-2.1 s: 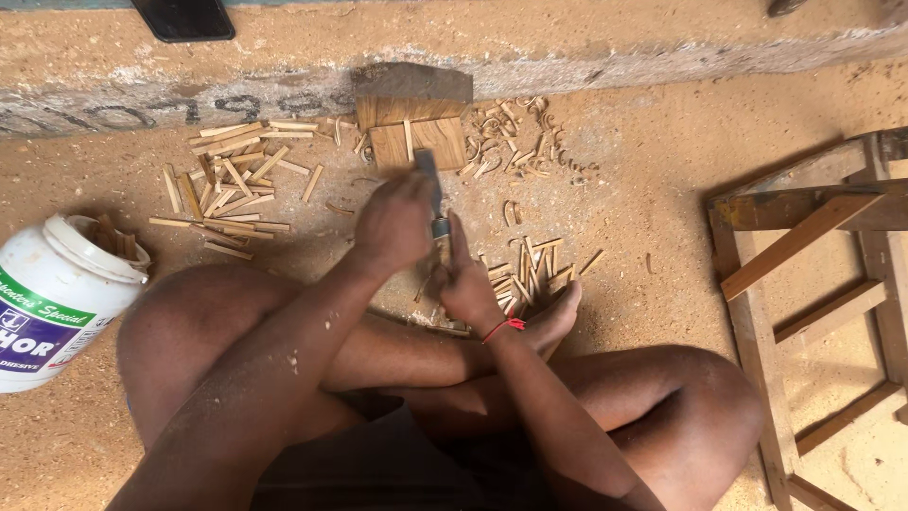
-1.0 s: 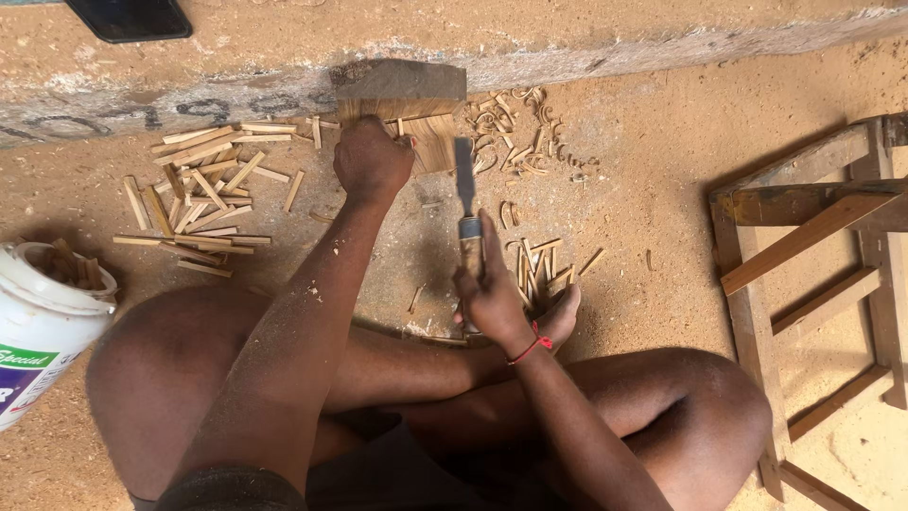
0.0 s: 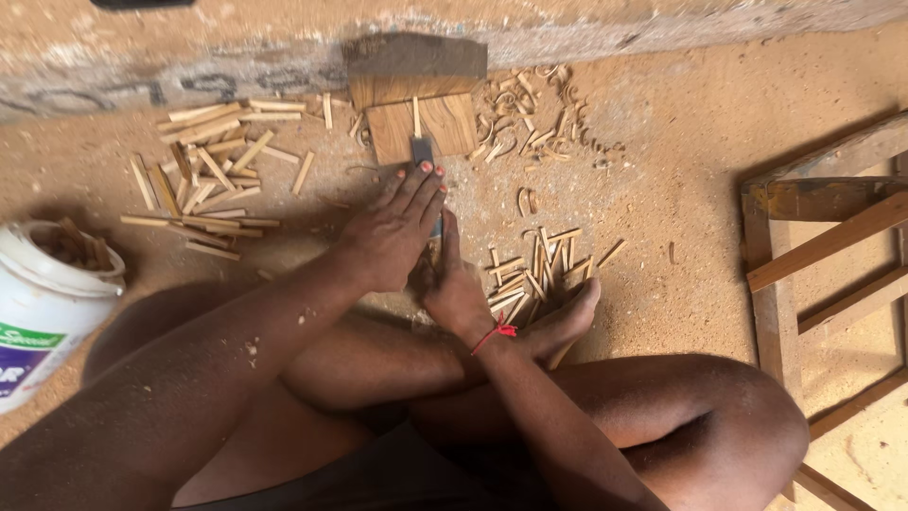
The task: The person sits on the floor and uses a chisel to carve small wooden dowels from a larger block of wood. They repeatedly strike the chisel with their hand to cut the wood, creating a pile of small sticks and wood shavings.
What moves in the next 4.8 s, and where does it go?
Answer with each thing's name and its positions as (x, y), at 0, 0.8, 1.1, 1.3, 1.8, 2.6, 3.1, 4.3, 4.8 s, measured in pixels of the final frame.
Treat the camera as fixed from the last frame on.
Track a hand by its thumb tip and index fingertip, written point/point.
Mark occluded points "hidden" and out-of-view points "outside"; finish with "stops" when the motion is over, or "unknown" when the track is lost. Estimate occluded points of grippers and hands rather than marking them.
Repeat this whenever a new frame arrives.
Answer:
wood-handled chisel: (434, 224) (507, 157) (613, 170) (630, 215) (622, 208) (622, 208) (623, 210) (604, 212) (589, 216)
small wooden dowel: (417, 118) (417, 118) (418, 115) (422, 140) (479, 169) (507, 239) (505, 278) stops
left hand: (399, 252)/(432, 186) (379, 159)/(385, 121) (394, 134)/(422, 116) (402, 141)/(412, 134) (451, 159)/(460, 130) (483, 220)/(485, 202) (417, 216)/(425, 221) (260, 134)/(261, 120) (341, 128)/(347, 113)
right hand: (423, 265)/(455, 208) (476, 198)/(530, 145) (577, 232)/(631, 160) (597, 257)/(647, 187) (587, 257)/(635, 189) (587, 255)/(637, 188) (587, 257)/(640, 188) (574, 259)/(615, 192) (560, 264)/(601, 194)

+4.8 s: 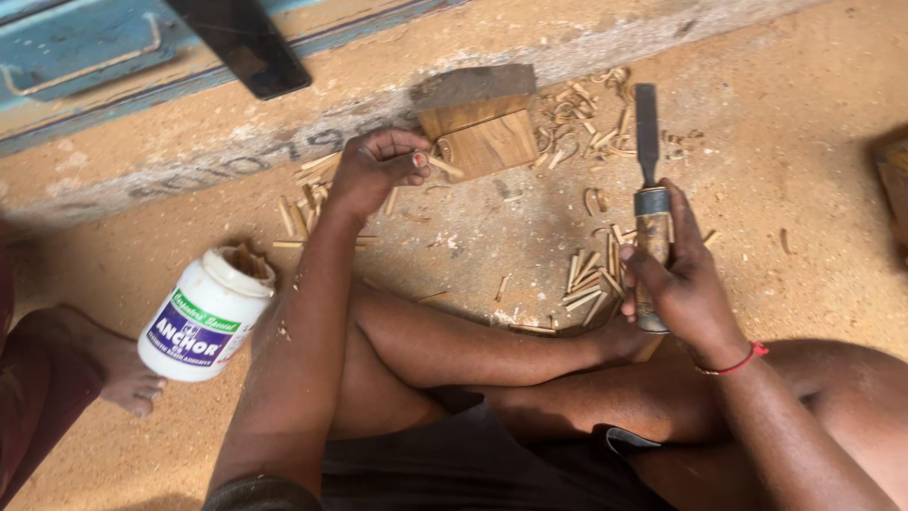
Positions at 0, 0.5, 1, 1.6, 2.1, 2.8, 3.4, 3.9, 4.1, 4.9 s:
wood-handled chisel: (651, 203) (645, 206) (626, 214) (516, 242) (510, 240) (500, 220) (555, 181) (549, 215) (527, 230) (507, 234)
small wooden dowel: (444, 166) (453, 153) (471, 150) stops
left hand: (420, 157)/(424, 145) (447, 161)/(440, 148) (473, 157)/(458, 155) (481, 145)/(468, 143) (480, 147)/(467, 144) (480, 257)/(491, 176) (456, 162)/(451, 152) (484, 152)/(473, 154) (485, 145)/(474, 146) (484, 243)/(501, 192)
right hand: (624, 254)/(665, 180) (617, 255)/(659, 185) (606, 271)/(642, 196) (518, 291)/(536, 230) (512, 284)/(525, 224) (498, 264)/(520, 204) (531, 225)/(575, 168) (536, 261)/(570, 202) (519, 276)/(545, 213) (504, 279)/(524, 219)

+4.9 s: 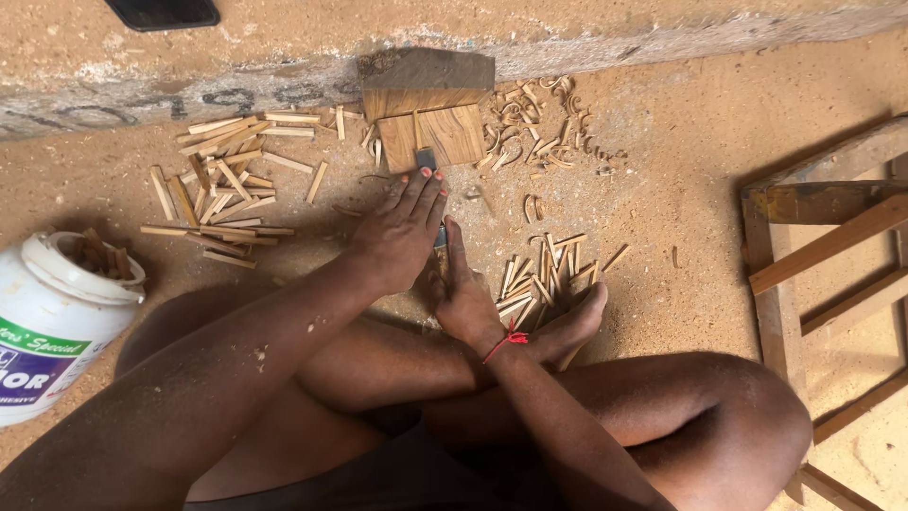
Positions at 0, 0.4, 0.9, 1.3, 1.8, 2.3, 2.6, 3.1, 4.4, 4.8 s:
wood-handled chisel: (440, 233) (429, 197) (537, 172) (621, 217) (651, 209) (623, 209) (623, 212) (606, 212) (459, 235) (446, 234)
small wooden dowel: (418, 133) (418, 133) (418, 133) (430, 147) (490, 267) stops
small wooden dowel: hidden hidden hidden hidden hidden hidden hidden (372, 162) (421, 130) (424, 130)
left hand: (415, 241)/(438, 187) (410, 231)/(427, 145) (372, 143)/(381, 120) (432, 151)/(434, 149) (451, 192)/(467, 178) (259, 118)/(283, 128) (311, 162)/(298, 161) (366, 144)/(356, 141) (429, 131)/(396, 125) (428, 129)/(407, 136)
right hand: (433, 280)/(458, 218) (422, 238)/(447, 173) (513, 221)/(562, 160) (596, 271)/(643, 199) (615, 260)/(674, 197) (596, 265)/(649, 195) (594, 267)/(648, 198) (579, 268)/(630, 199) (451, 287)/(477, 226) (443, 279)/(464, 219)

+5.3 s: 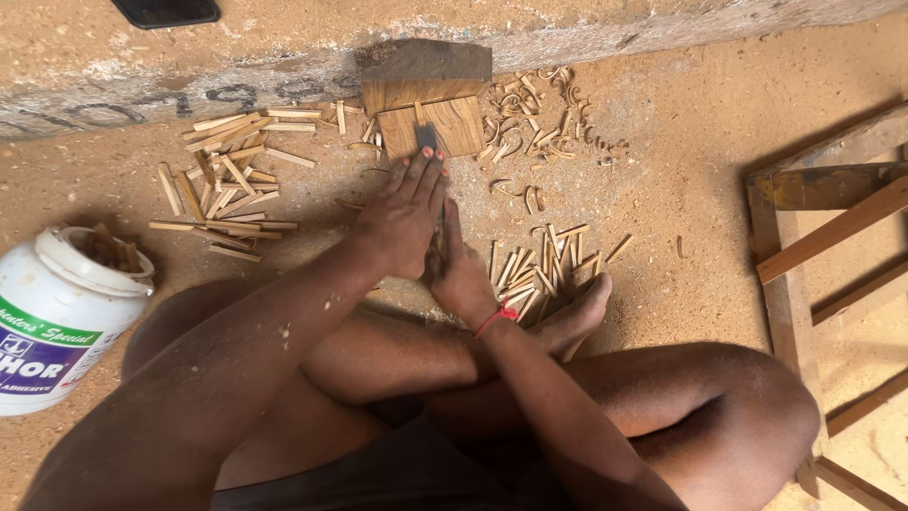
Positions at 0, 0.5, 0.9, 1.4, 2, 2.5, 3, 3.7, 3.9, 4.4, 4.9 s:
wood-handled chisel: (440, 210) (487, 175) (449, 226) (441, 191) (517, 187) (509, 198) (488, 210) (460, 226) (458, 227) (447, 202) (480, 193)
left hand: (411, 246)/(438, 165) (410, 182)/(416, 147) (436, 239)/(452, 180) (425, 228)/(439, 145) (422, 133)/(402, 128) (439, 127)/(415, 127) (418, 131)/(402, 128) (416, 130)/(403, 126) (417, 126)/(404, 123) (419, 235)/(438, 171) (453, 230)/(475, 171)
right hand: (428, 255)/(458, 198) (463, 223)/(502, 168) (442, 271)/(469, 209) (433, 239)/(461, 175) (497, 237)/(539, 180) (488, 242)/(527, 186) (475, 258)/(507, 195) (453, 272)/(474, 204) (454, 271)/(474, 206) (441, 239)/(464, 179) (464, 240)/(495, 177)

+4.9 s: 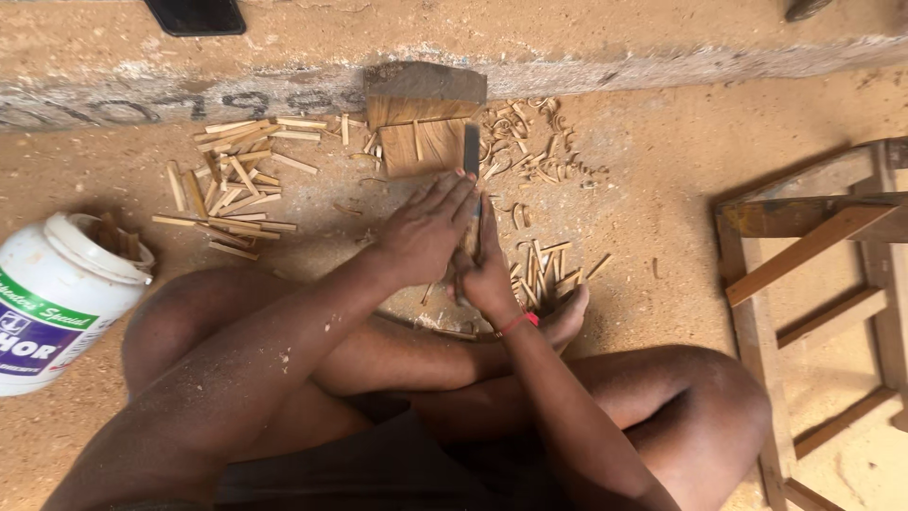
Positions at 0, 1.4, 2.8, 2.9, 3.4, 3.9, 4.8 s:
wood-handled chisel: (471, 207) (434, 206) (458, 194) (490, 188) (597, 231) (593, 231) (583, 231)
small wooden dowel: (417, 141) (417, 141) (417, 141) (417, 141) (439, 174) (461, 208) hidden
left hand: (444, 240)/(467, 186) (417, 232)/(438, 156) (420, 202)/(443, 162) (401, 165)/(415, 144) (399, 160)/(410, 152) (461, 205)/(475, 187) (249, 136)/(266, 137)
right hand: (454, 251)/(485, 193) (427, 246)/(451, 186) (443, 238)/(474, 175) (466, 232)/(505, 173) (576, 271)/(606, 217) (566, 274)/(605, 217) (560, 276)/(586, 217)

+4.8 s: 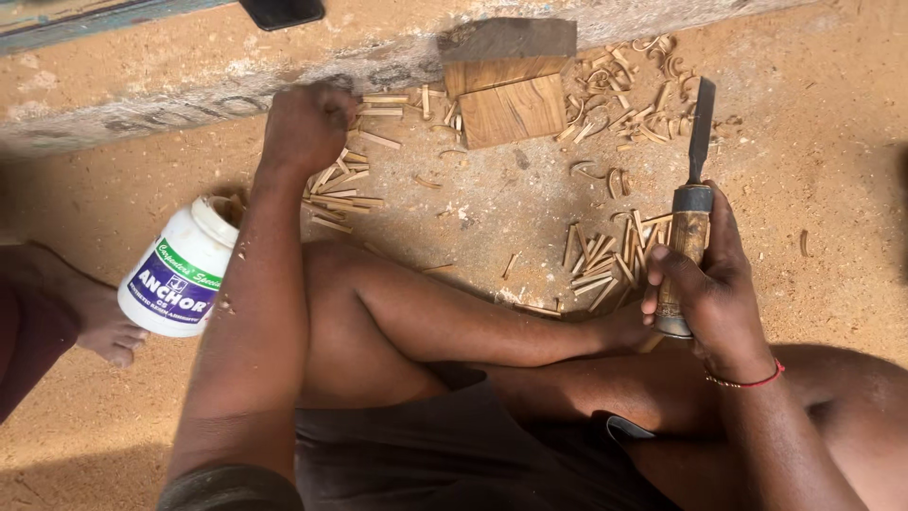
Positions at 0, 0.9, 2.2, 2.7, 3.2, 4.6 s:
wood-handled chisel: (692, 200) (670, 209) (546, 221) (520, 217) (521, 206) (527, 210)
left hand: (341, 116)/(356, 116) (378, 123)/(386, 105) (513, 103)/(495, 103) (508, 130)/(503, 123) (501, 246)/(518, 169) (499, 246)/(518, 167)
right hand: (658, 255)/(699, 183) (641, 258)/(684, 193) (543, 282)/(566, 214) (515, 261)/(538, 198) (518, 254)/(545, 195) (518, 254)/(545, 190)

